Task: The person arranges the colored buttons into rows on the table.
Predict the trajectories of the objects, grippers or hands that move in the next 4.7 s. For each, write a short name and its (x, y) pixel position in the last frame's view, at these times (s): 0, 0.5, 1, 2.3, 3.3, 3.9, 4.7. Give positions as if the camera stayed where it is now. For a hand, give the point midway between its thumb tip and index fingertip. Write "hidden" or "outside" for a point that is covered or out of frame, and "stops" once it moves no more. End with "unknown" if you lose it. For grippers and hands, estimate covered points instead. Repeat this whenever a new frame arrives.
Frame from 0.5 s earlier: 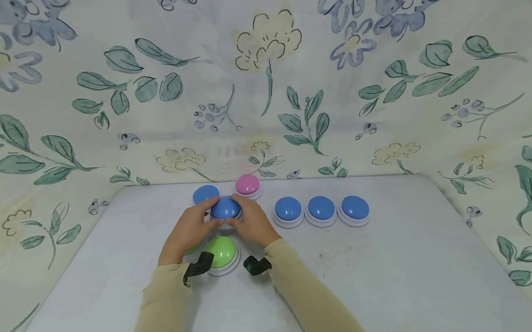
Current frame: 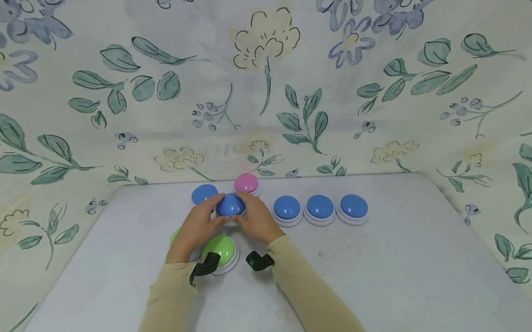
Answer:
blue button with white base: (230, 207) (236, 204) (241, 205) (249, 210) (250, 211) stops
left hand: (214, 204) (219, 201) (226, 202) (234, 208) (235, 209) (230, 204) (207, 214)
right hand: (222, 203) (228, 200) (233, 200) (240, 205) (240, 205) (238, 203) (219, 217)

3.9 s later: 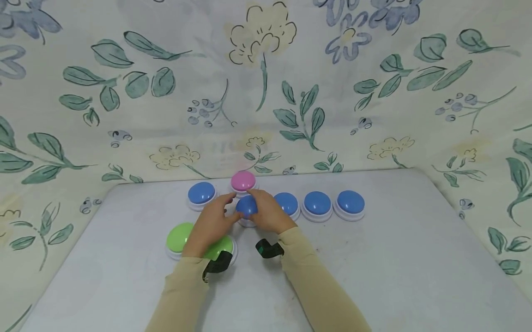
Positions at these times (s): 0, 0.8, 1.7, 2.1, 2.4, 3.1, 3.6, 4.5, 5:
green button with white base: (217, 250) (217, 250) (216, 251) (215, 251) (216, 251) (217, 248) (232, 244) (279, 240) (303, 239)
left hand: (227, 202) (204, 212) (197, 250) (197, 249) (197, 247) (200, 247) (215, 243) (261, 240) (285, 238)
right hand: (235, 201) (216, 215) (212, 245) (208, 245) (206, 245) (209, 242) (224, 238) (269, 238) (292, 236)

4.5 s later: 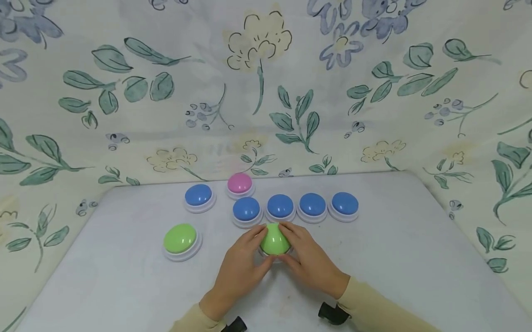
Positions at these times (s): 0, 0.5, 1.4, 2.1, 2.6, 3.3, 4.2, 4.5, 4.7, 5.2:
green button with white base: (275, 241) (298, 240) (338, 241) (355, 238) (362, 236) stops
left hand: (257, 240) (281, 238) (318, 238) (335, 235) (341, 233) (340, 235) (340, 235) (340, 234) (340, 232) (313, 228)
right hand: (265, 238) (288, 236) (326, 240) (341, 237) (347, 234) (349, 234) (350, 234) (350, 233) (351, 230) (341, 230)

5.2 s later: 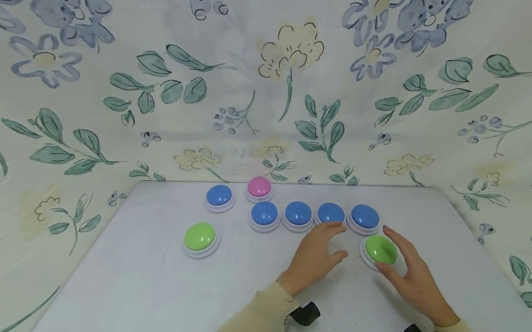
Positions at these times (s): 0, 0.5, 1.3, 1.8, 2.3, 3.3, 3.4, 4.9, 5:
left hand: (332, 238) (299, 235) (248, 225) (225, 220) (203, 216) (191, 227) (191, 228) (189, 233) (189, 232)
right hand: (362, 243) (329, 242) (274, 239) (245, 233) (226, 228) (199, 231) (198, 231) stops

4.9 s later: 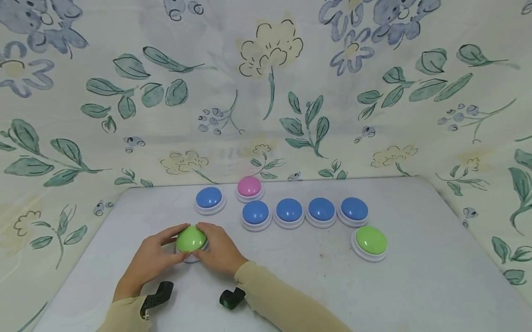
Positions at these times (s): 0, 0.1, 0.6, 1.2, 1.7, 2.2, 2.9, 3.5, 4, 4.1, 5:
green button with white base: (191, 242) (192, 241) (194, 238) (202, 235) (210, 234) (220, 235) (237, 235) (259, 238) (278, 240) (283, 240) (313, 241)
left hand: (179, 237) (179, 237) (182, 233) (189, 230) (198, 231) (206, 230) (223, 232) (244, 235) (262, 237) (267, 237) (297, 237)
right hand: (184, 235) (184, 235) (187, 232) (195, 230) (202, 229) (212, 229) (229, 231) (249, 234) (269, 236) (273, 236) (303, 238)

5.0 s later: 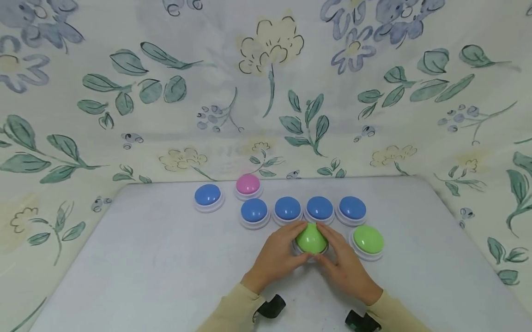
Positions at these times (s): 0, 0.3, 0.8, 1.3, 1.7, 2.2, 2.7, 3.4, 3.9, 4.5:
green button with white base: (312, 241) (321, 241) (328, 242) (329, 243) (329, 241) (328, 241) (329, 241) (328, 240) (328, 240) hidden
left hand: (296, 236) (304, 237) (310, 238) (306, 241) (305, 239) (304, 239) (298, 233) (281, 218) (240, 196) (227, 179)
right hand: (301, 237) (311, 238) (317, 239) (318, 240) (318, 238) (317, 239) (318, 239) (316, 236) (299, 211) (262, 178)

